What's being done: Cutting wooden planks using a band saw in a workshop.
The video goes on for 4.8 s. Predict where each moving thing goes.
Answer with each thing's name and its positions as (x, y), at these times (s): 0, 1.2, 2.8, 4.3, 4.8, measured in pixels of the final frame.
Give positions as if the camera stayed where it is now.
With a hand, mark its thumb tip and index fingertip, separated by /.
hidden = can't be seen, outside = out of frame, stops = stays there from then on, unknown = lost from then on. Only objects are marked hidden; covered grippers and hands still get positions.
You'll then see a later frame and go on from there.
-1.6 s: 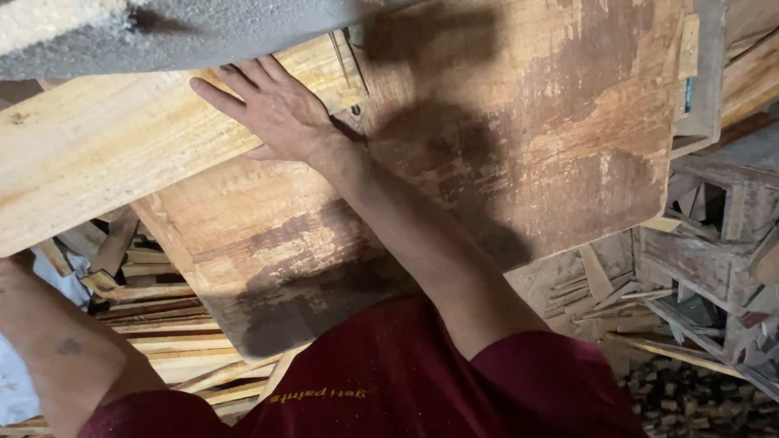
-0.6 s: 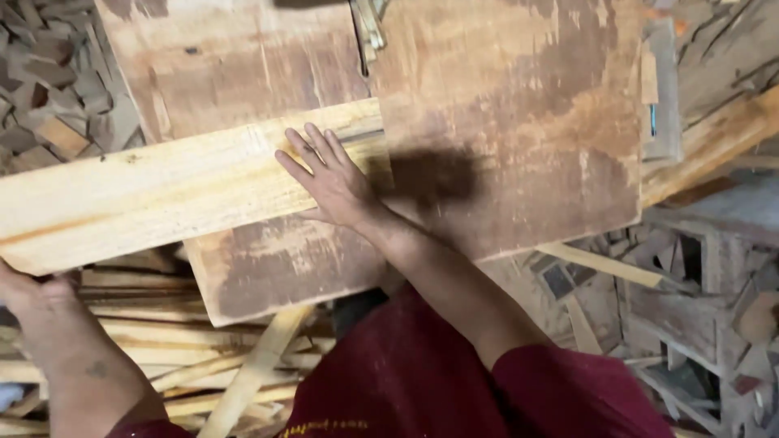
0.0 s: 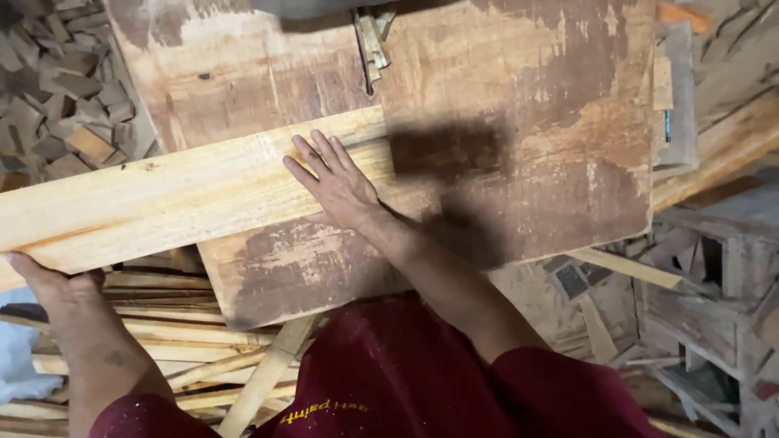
long pale wooden plank: (152, 201) (155, 125) (162, 198) (374, 254) (492, 208)
left hand: (0, 254)/(31, 218) outside/(18, 156) unknown
right hand: (310, 224)/(288, 156) (295, 159)/(268, 78) (309, 211)/(292, 147) (561, 261)/(568, 206) (682, 192)/(725, 140)

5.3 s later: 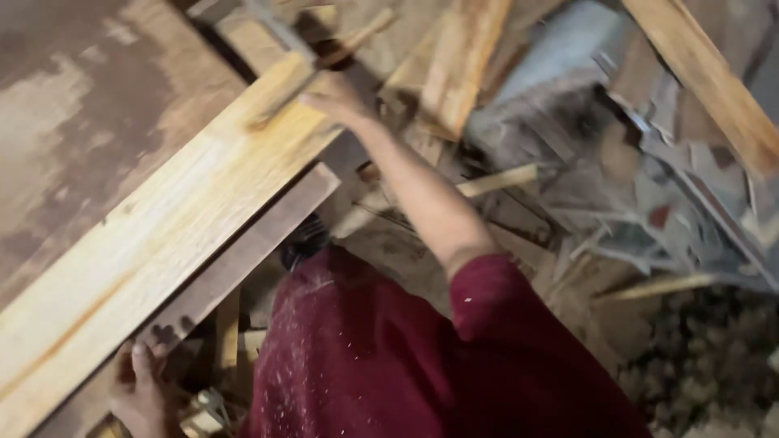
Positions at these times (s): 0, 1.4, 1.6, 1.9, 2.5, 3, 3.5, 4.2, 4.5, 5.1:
long pale wooden plank: (134, 255) hidden hidden (195, 238) (195, 238) (76, 335) outside stops
short orange wooden plank: (477, 61) (495, 42) (494, 33) (510, 55) (443, 161) (244, 185) (151, 216) (225, 154) (270, 123) (314, 106)
right hand: (304, 99)/(306, 82) (478, 84)/(480, 90) (477, 80)/(483, 85) (523, 89)/(526, 98) (509, 235)/(515, 231) (380, 179)/(383, 162) (182, 158)/(192, 143) (346, 118)/(359, 90) (350, 125)/(369, 95) (360, 147)/(382, 108)

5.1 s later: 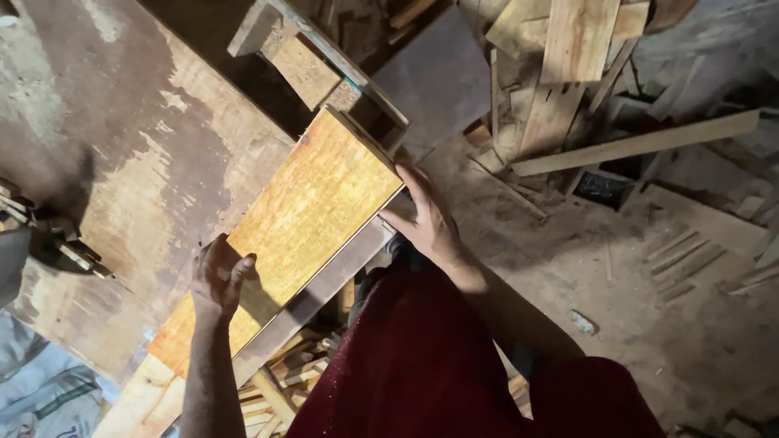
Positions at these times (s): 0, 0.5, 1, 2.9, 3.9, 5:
long pale wooden plank: (140, 408) (140, 408) (140, 408) (157, 402) (149, 406) (162, 400)
short orange wooden plank: (280, 237) (297, 231) (302, 236) (348, 186) (334, 214) (297, 235)
left hand: (253, 259)/(222, 235) (279, 225)/(265, 228) (269, 218)/(257, 202) (147, 410)/(133, 414) (187, 411)/(145, 371) (249, 273)/(227, 246)
right hand: (383, 211)/(405, 164) (399, 194)/(406, 162) (381, 226)/(404, 152) (445, 114)/(464, 103) (395, 151)/(412, 126) (400, 206)/(418, 168)

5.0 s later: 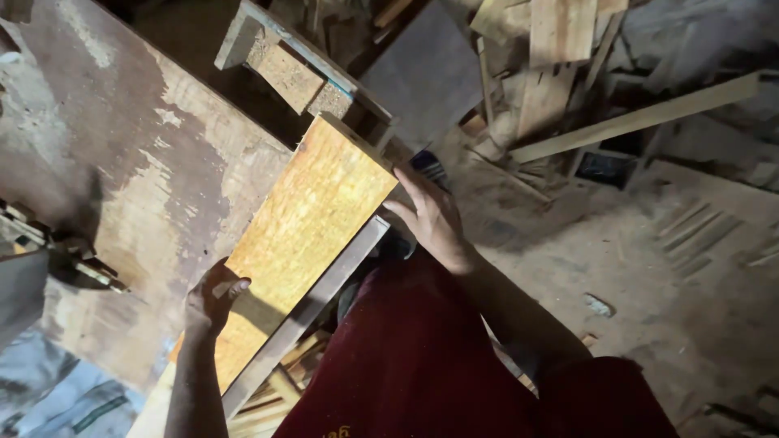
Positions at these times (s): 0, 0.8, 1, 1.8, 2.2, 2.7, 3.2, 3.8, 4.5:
long pale wooden plank: (152, 414) (136, 405) (77, 426) outside outside (177, 412) outside outside outside
short orange wooden plank: (290, 243) (280, 243) (266, 255) (252, 282) (269, 273) (283, 228) (260, 282) (230, 330) (222, 327)
left hand: (248, 284)/(226, 258) (246, 270)/(228, 257) (240, 271)/(224, 264) (235, 275)/(223, 260) (237, 281)/(224, 275) (233, 278)/(218, 266) (243, 270)/(234, 261) (205, 363)/(173, 360) (212, 413)/(172, 401)
right hand: (386, 207)/(400, 168) (370, 218)/(379, 149) (369, 214)/(350, 162) (330, 193)/(325, 148) (337, 166)/(346, 136) (349, 110)/(371, 76) (330, 169)/(344, 134) (269, 361)/(212, 347) (255, 352)/(211, 334)

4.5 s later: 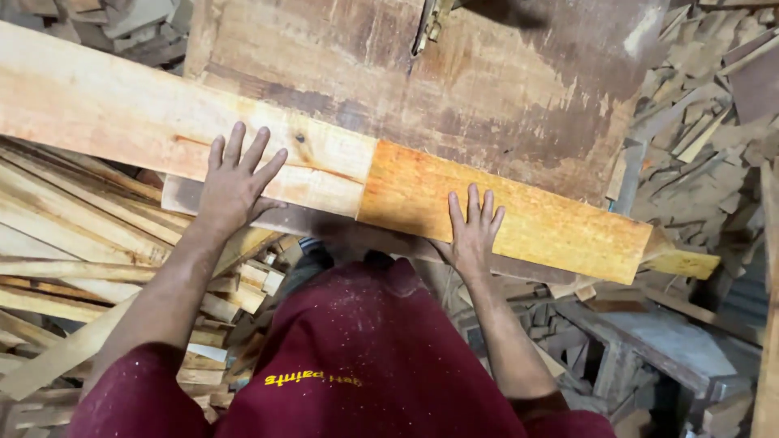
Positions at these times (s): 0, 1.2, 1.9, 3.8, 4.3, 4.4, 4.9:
long pale wooden plank: (207, 128) (243, 63) (293, 69) (375, 36) (381, 14) (396, 16) outside
short orange wooden plank: (502, 217) (541, 124) (544, 113) (539, 58) (542, 59) (547, 62) (560, 61)
left hand: (282, 210)/(287, 153) (327, 131)/(328, 66) (330, 119)/(328, 54) unknown
right hand: (427, 237)/(453, 194) (467, 160)/(496, 104) (470, 150)/(498, 92) (476, 94)/(509, 32) (481, 83)/(517, 23) (482, 80)/(520, 21) (511, 48)/(525, 14)

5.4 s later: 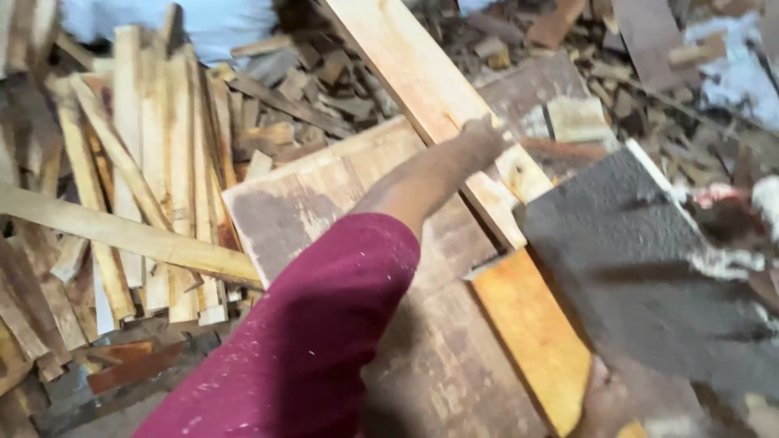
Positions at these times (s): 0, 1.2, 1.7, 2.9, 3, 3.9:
long pale wooden plank: (420, 85) (399, 26) (390, 86) (336, 130) (326, 124) (401, 220)
short orange wooden plank: (533, 341) outside stops
left hand: (488, 172)/(497, 142) (413, 75)/(394, 52) (334, 45)/(343, 55) (270, 102)/(274, 108) (286, 124)/(287, 129) (306, 132)/(304, 139)
right hand: (596, 351)/(608, 356) (436, 184)/(478, 180) (383, 202)/(438, 203) (384, 314)/(427, 322) (404, 332)/(439, 340) outside

